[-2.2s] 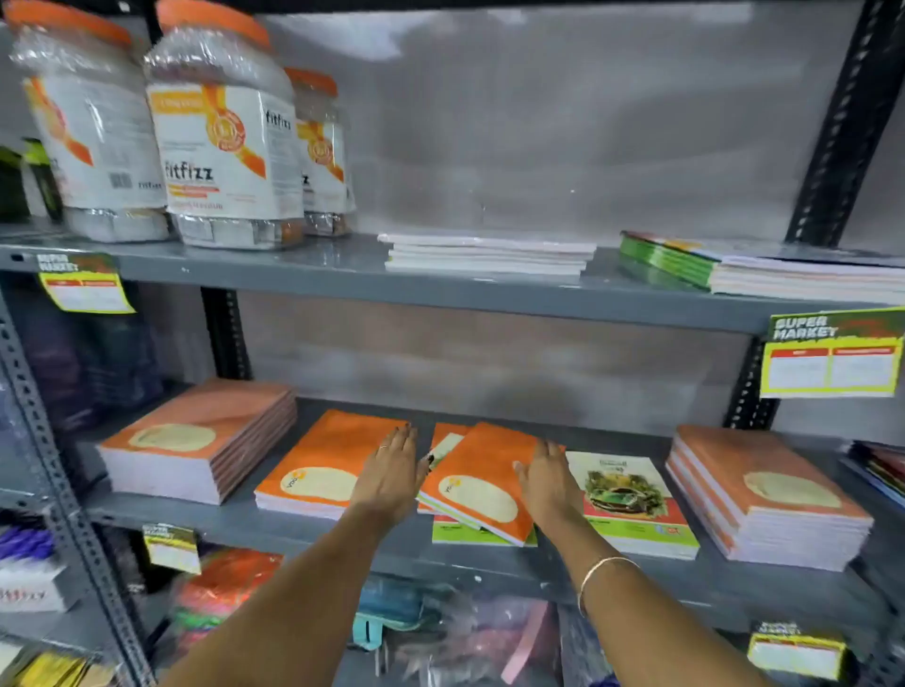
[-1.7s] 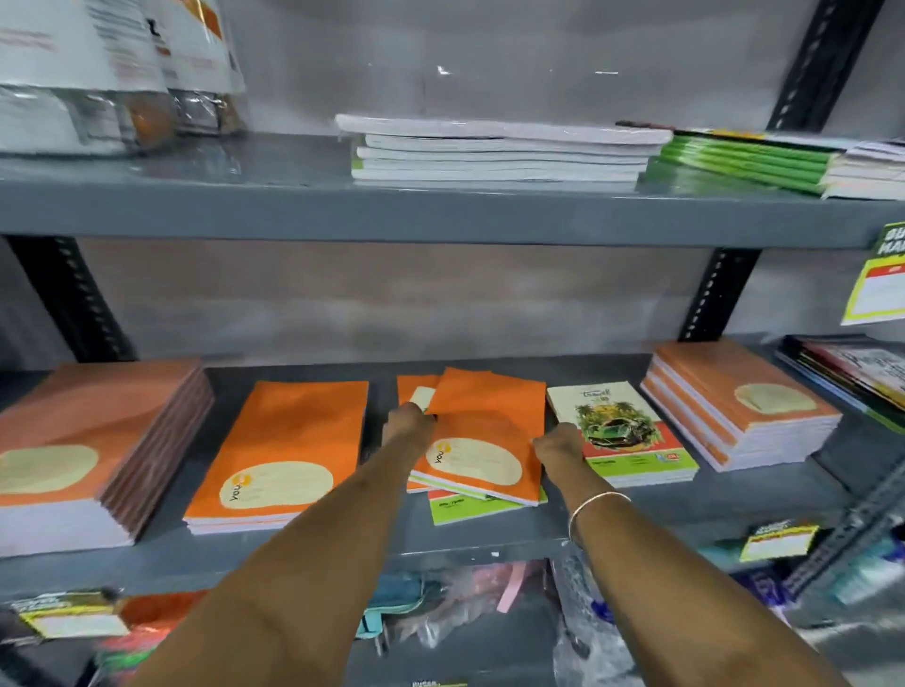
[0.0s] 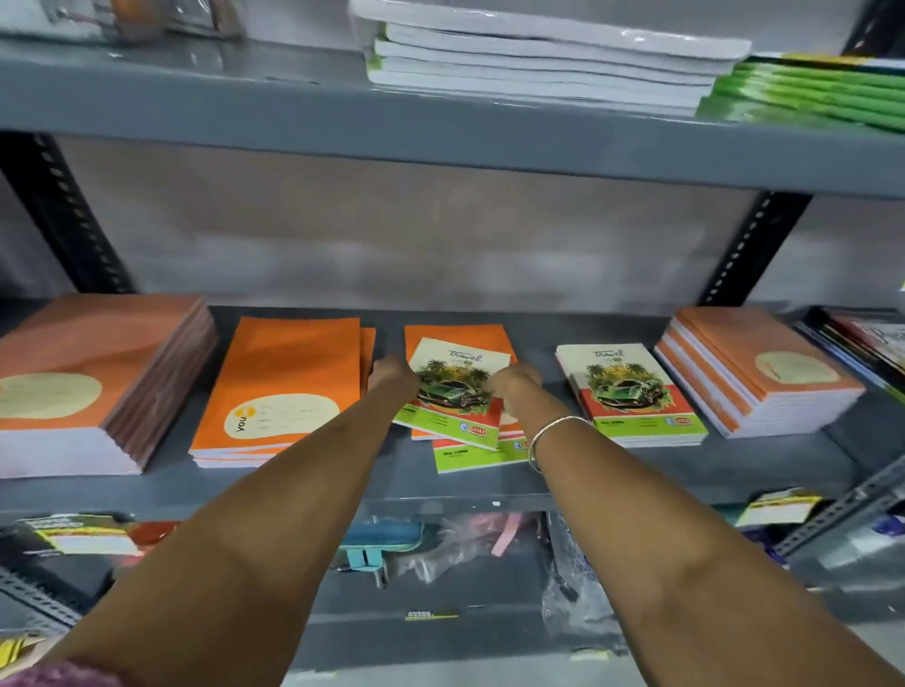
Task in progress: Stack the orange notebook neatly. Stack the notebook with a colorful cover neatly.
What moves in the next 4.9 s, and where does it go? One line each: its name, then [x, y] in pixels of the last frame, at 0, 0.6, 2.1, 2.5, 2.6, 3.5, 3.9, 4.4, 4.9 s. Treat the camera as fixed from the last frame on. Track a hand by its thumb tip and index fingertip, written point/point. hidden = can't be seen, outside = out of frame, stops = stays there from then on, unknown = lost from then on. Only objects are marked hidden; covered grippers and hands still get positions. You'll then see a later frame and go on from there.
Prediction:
colorful car-cover notebook: [454, 391] [610, 370] [633, 385] stops
orange notebook: [467, 337] [467, 337] [459, 355] [331, 358] [305, 366] [288, 375] stops
colorful car-cover notebook: [478, 453] [478, 453] [478, 453] [478, 453] [478, 453] [483, 415] [503, 376] [636, 379] [636, 379]
left hand: [413, 379]/[402, 381] [568, 375]/[548, 367] [399, 351]/[386, 356] [259, 358]/[249, 366] [232, 374]/[219, 375] [441, 395]/[434, 404] [452, 381]/[452, 377] [578, 372]/[583, 373] [566, 331]/[593, 355]
right hand: [493, 381]/[508, 383] [643, 367]/[649, 364] [511, 359]/[519, 355] [392, 359]/[403, 353] [371, 368]/[378, 363] [507, 407]/[527, 402] [538, 366]/[561, 357] [654, 380]/[682, 368] [682, 338]/[684, 358]

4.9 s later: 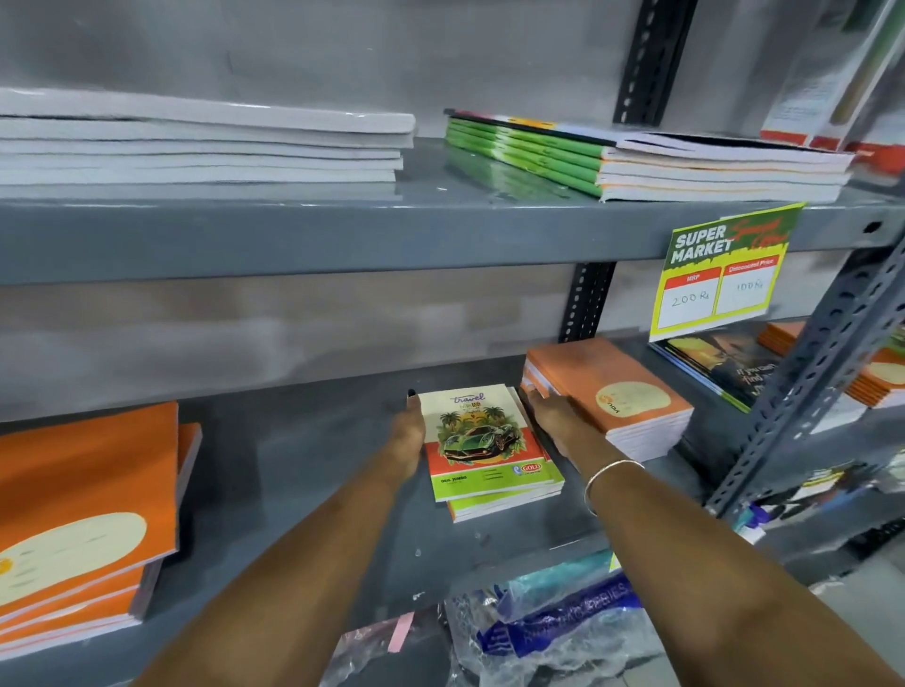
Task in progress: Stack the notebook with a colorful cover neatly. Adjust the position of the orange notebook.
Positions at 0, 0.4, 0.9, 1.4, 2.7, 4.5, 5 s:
colorful car-cover notebook: [481, 439] [497, 438] [506, 440] [506, 443] [491, 445] [509, 434] [509, 434]
stack of orange notebooks: [78, 620] [78, 620] [78, 620] [78, 620] [78, 620] [78, 620] [10, 642]
left hand: [412, 394]/[446, 414] [429, 399]/[463, 419] [433, 398]/[458, 419] [435, 400]/[467, 416] [422, 409]/[457, 427] outside/[31, 431] outside/[18, 487]
right hand: [529, 383]/[540, 400] [524, 363]/[525, 397] [518, 372]/[522, 397] [522, 372]/[528, 399] [524, 374]/[522, 402] [278, 378]/[294, 385] [143, 445]/[197, 477]

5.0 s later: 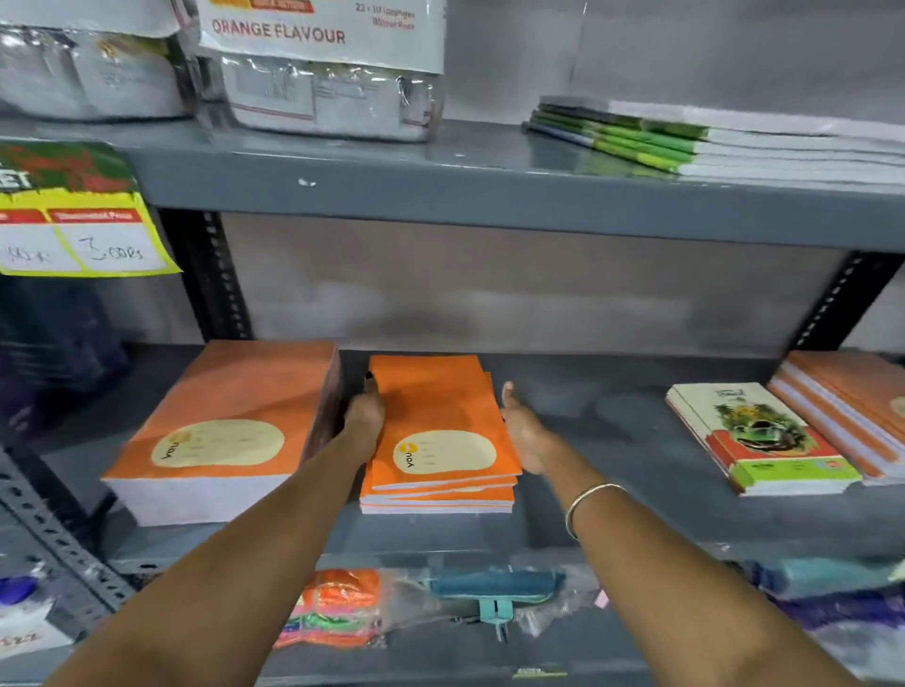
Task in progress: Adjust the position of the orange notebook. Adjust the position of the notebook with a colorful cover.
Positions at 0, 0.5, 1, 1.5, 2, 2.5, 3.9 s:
orange notebook: [438, 419] [439, 425] [438, 428] [437, 430] [437, 428] [516, 418] [539, 422]
colorful car-cover notebook: [761, 431] [761, 431] [761, 431] [761, 431] [761, 431] [761, 431] [731, 432]
stack of orange notebooks: [438, 501] [436, 504] [435, 506] [435, 506] [437, 504] [532, 489] [543, 492]
left hand: [378, 389]/[390, 396] [373, 381]/[395, 406] [368, 382]/[391, 407] [366, 374]/[391, 400] [379, 416]/[384, 416] [463, 421]/[462, 399] [708, 407]/[690, 411]
right hand: [492, 380]/[480, 416] [499, 384]/[488, 418] [509, 394]/[476, 422] [515, 401]/[468, 427] [492, 418]/[485, 418] [558, 413]/[554, 398] [824, 386]/[799, 395]

